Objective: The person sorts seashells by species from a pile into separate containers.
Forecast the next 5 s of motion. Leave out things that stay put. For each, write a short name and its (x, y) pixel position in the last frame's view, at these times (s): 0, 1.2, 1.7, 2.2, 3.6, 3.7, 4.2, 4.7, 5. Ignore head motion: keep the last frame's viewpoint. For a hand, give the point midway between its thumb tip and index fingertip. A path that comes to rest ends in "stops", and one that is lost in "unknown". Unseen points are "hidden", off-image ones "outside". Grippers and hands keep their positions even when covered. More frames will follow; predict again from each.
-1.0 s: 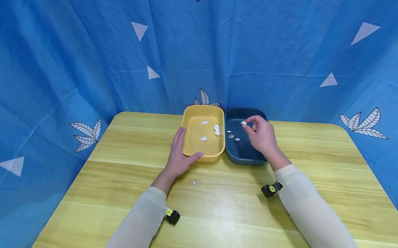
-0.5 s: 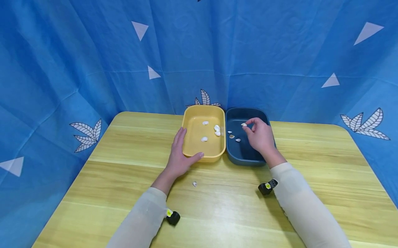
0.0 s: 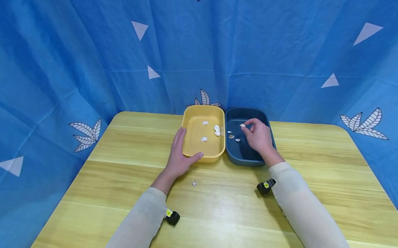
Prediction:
small white seashell: (243, 125) (230, 129) stops
small grayish-white seashell: (194, 183) (194, 183) (194, 183) (194, 183) (194, 184) (194, 184) (197, 183) (210, 171) (221, 155)
right hand: (244, 125) (231, 138) (214, 163) (202, 178) (196, 184) (196, 184) (198, 184) (211, 171) (223, 156)

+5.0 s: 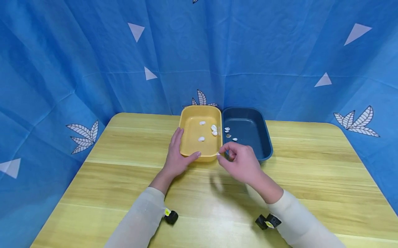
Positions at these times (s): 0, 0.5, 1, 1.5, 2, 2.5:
small grayish-white seashell: (218, 154) (236, 130) (239, 126) (237, 126) (235, 127) hidden
right hand: (219, 155) (238, 131) (241, 126) (238, 126) (236, 126) (243, 126)

